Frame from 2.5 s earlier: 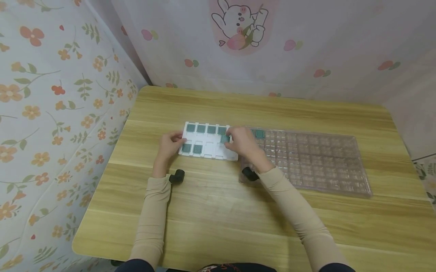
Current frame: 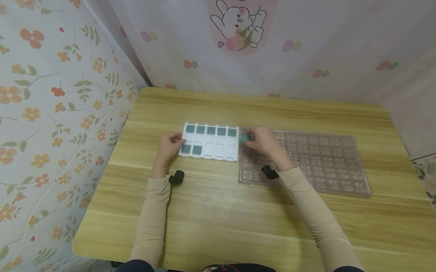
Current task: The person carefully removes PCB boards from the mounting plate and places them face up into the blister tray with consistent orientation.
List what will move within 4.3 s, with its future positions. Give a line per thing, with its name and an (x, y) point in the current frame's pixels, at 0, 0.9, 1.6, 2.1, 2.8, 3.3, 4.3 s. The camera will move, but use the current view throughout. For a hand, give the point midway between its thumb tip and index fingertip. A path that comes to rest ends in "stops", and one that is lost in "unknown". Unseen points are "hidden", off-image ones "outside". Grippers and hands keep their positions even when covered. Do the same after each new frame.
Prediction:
small green square PCB: (245, 138) (257, 136) (262, 134) (266, 135) (269, 135) stops
right hand: (249, 139) (261, 137) (267, 136) (270, 135) (273, 135) stops

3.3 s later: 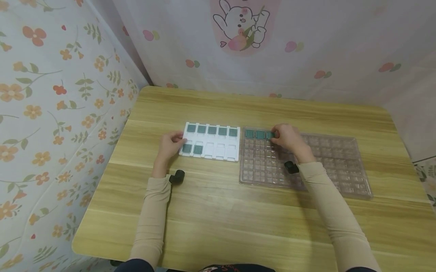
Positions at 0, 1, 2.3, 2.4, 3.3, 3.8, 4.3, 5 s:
right hand: (275, 136) (276, 136) (274, 135) (273, 135) (264, 138) (262, 138) (253, 139) (242, 140)

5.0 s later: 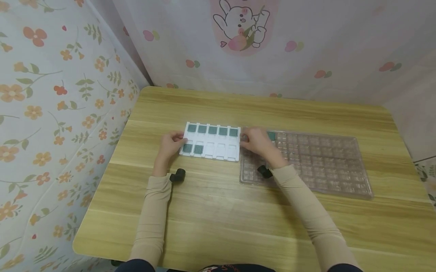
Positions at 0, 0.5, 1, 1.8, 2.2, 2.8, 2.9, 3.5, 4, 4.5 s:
right hand: (243, 140) (239, 140) (234, 141) (224, 144) (220, 144) (213, 146) (212, 146) (207, 148) (203, 151) (202, 151)

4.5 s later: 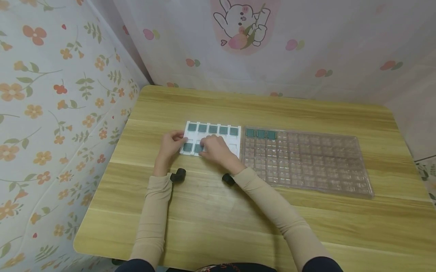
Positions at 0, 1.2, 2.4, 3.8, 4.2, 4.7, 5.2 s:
small green square PCB: (199, 148) (199, 148) (199, 148) (205, 144) (208, 144) (211, 142) (216, 141)
right hand: (202, 150) (202, 151) (203, 151) (208, 144) (211, 143) (214, 142) (218, 141)

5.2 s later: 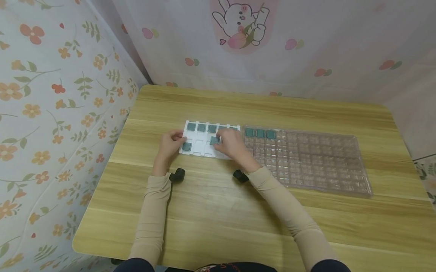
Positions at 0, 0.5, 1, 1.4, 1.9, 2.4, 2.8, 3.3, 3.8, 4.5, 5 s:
small green square PCB: (215, 141) (220, 140) (225, 139) (231, 138) (238, 137) (245, 136) (248, 138) stops
right hand: (218, 141) (223, 140) (229, 140) (234, 138) (241, 137) (248, 137) (251, 140) stops

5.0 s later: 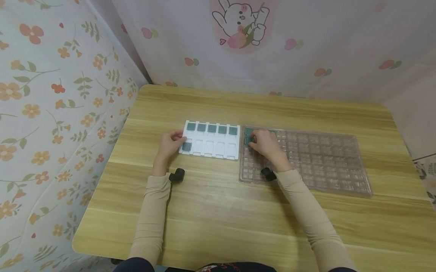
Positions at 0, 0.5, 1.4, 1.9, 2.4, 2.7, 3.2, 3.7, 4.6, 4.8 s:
right hand: (253, 141) (250, 142) (242, 143) (237, 143) (232, 143) (228, 144) (221, 144) (215, 146) (202, 148) (198, 147)

